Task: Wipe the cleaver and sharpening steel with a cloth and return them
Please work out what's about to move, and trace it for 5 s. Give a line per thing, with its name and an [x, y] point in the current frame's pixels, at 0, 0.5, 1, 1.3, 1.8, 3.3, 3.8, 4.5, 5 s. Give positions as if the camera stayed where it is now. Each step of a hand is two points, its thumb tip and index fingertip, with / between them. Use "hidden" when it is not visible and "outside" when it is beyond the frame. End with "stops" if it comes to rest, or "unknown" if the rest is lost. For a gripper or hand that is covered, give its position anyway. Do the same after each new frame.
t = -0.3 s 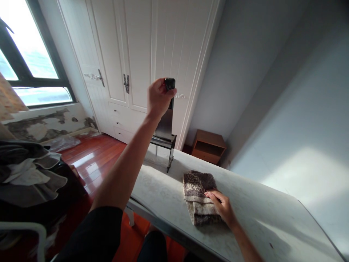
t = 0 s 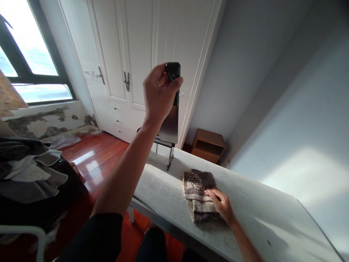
steel cleaver with black handle: [171, 116] [197, 169] [223, 180] [223, 177] [224, 174] [238, 188] [222, 170] [214, 163] [210, 160]
brown and beige patterned cloth: [200, 194] [205, 195] [233, 213] [237, 219] [240, 216] [237, 208] [225, 203] [224, 205] [227, 196]
left hand: [182, 82]/[177, 70] [211, 153]/[204, 140] [216, 155]/[205, 150] [196, 158]/[195, 157] [196, 162]/[195, 162] [225, 195]/[217, 195] [217, 179]/[209, 181] [212, 174]/[205, 178] [208, 171]/[203, 175]
right hand: [209, 192]/[205, 194] [212, 192]/[208, 195] [238, 202]/[236, 209] [240, 204]/[247, 198] [246, 202]/[244, 198] [249, 199]/[244, 196] [234, 195]/[234, 190] [216, 197]/[216, 177] [231, 180]/[231, 176]

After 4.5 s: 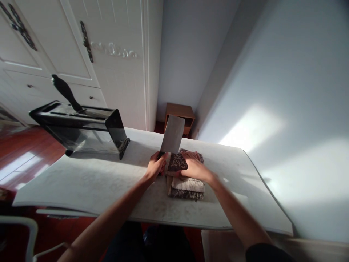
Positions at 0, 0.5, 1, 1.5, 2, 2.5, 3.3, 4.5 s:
steel cleaver with black handle: [171, 139] [167, 137] [166, 135] [175, 137] [184, 140] [183, 138] [174, 140] [181, 141]
brown and beige patterned cloth: [185, 178] [186, 171] [190, 153] [191, 153] [182, 153] [180, 154] [189, 157] [181, 157]
left hand: [169, 153]/[164, 158] [166, 150]/[162, 156] [166, 148]/[161, 155] [171, 154]/[167, 159] [178, 166]/[175, 164] [177, 166]/[175, 163] [174, 158]/[169, 161] [176, 164]/[173, 163]
right hand: [178, 172]/[179, 152] [190, 153]/[191, 148] [201, 143]/[205, 141] [194, 150]/[193, 148] [182, 160]/[180, 153] [179, 167]/[173, 161] [198, 151]/[196, 151] [184, 163]/[179, 156]

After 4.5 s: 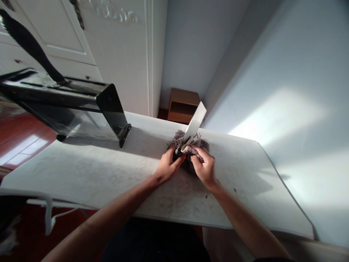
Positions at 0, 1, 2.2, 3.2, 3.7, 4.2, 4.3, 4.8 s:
steel cleaver with black handle: [191, 130] [191, 127] [186, 134] [188, 142] [188, 142] [182, 133] [183, 133] [179, 125]
brown and beige patterned cloth: [191, 148] [189, 146] [195, 157] [201, 155] [206, 150] [204, 145] [204, 145] [194, 151]
left hand: [184, 155]/[181, 154] [187, 155]/[182, 154] [182, 149]/[173, 160] [184, 158]/[172, 158] [179, 157]/[168, 158] [179, 149]/[169, 153] [180, 150]/[170, 153] [174, 138]/[173, 148]
right hand: [194, 154]/[188, 147] [189, 158]/[183, 147] [202, 143]/[198, 140] [210, 139]/[209, 138] [221, 137]/[219, 135] [221, 137]/[218, 134] [221, 137]/[219, 134] [207, 140]/[204, 138]

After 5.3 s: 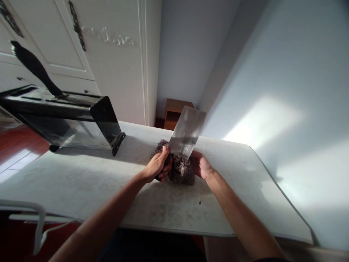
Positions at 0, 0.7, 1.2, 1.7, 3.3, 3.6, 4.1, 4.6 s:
steel cleaver with black handle: [184, 139] [191, 145] [186, 140] [173, 134] [184, 138] [183, 137] [186, 139] [190, 141]
brown and beige patterned cloth: [181, 169] [181, 172] [181, 170] [185, 161] [179, 162] stops
left hand: [169, 146]/[171, 162] [176, 151]/[173, 166] [172, 146]/[172, 162] [162, 141]/[164, 156] [166, 149]/[171, 169] [165, 147]/[170, 170] unknown
right hand: [186, 151]/[181, 152] [188, 151]/[181, 155] [186, 153]/[185, 161] [196, 150]/[192, 147] [185, 157]/[180, 152] [179, 160]/[179, 153] [185, 159]/[178, 154] [180, 164]/[172, 159]

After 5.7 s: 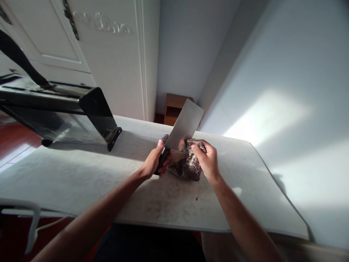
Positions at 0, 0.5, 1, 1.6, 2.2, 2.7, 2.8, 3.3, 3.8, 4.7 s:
steel cleaver with black handle: [182, 130] [180, 139] [184, 132] [177, 153] [178, 155] [177, 149] [177, 151] [178, 160] [176, 152] [159, 122]
brown and beige patterned cloth: [187, 162] [194, 155] [177, 147] [187, 138] [196, 146] [206, 150] [209, 148] [208, 152] [208, 152] [202, 146]
left hand: [163, 141]/[170, 155] [176, 155]/[172, 154] [176, 158]/[171, 159] [174, 167]/[166, 167] [172, 167]/[165, 166] [170, 158]/[156, 164] [170, 159]/[156, 165] [171, 165]/[157, 169] [167, 156]/[155, 164] [160, 145]/[155, 144]
right hand: [192, 145]/[190, 143] [206, 139]/[205, 138] [177, 163]/[166, 147] [193, 149]/[186, 131] [202, 143]/[199, 131] [213, 142]/[209, 140] [216, 141]/[214, 138] [209, 147]/[204, 137] [210, 148]/[205, 139] [212, 140]/[214, 136]

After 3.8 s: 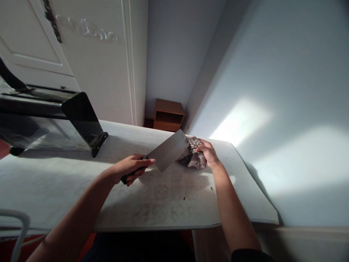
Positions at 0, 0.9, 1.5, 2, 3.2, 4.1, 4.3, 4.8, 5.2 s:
steel cleaver with black handle: [164, 154] [147, 126] [163, 139] [173, 140] [169, 142] [156, 127] [155, 129] [167, 136] [177, 138]
brown and beige patterned cloth: [194, 154] [188, 148] [175, 155] [171, 154] [188, 150] [181, 149] [183, 149] [179, 150] [173, 150]
left hand: [155, 159]/[143, 168] [148, 149]/[143, 148] [149, 159]/[148, 154] [155, 161]/[154, 159] [152, 160]/[152, 156] [152, 153]/[148, 148] [154, 154]/[150, 150] [158, 160]/[156, 156] [158, 164]/[158, 161]
right hand: [196, 149]/[191, 141] [197, 142]/[199, 138] [175, 156]/[168, 150] [177, 152]/[173, 148] [196, 140]/[200, 137] [185, 151]/[189, 146] [186, 148]/[188, 145] [178, 153]/[182, 146] [169, 156]/[165, 151]

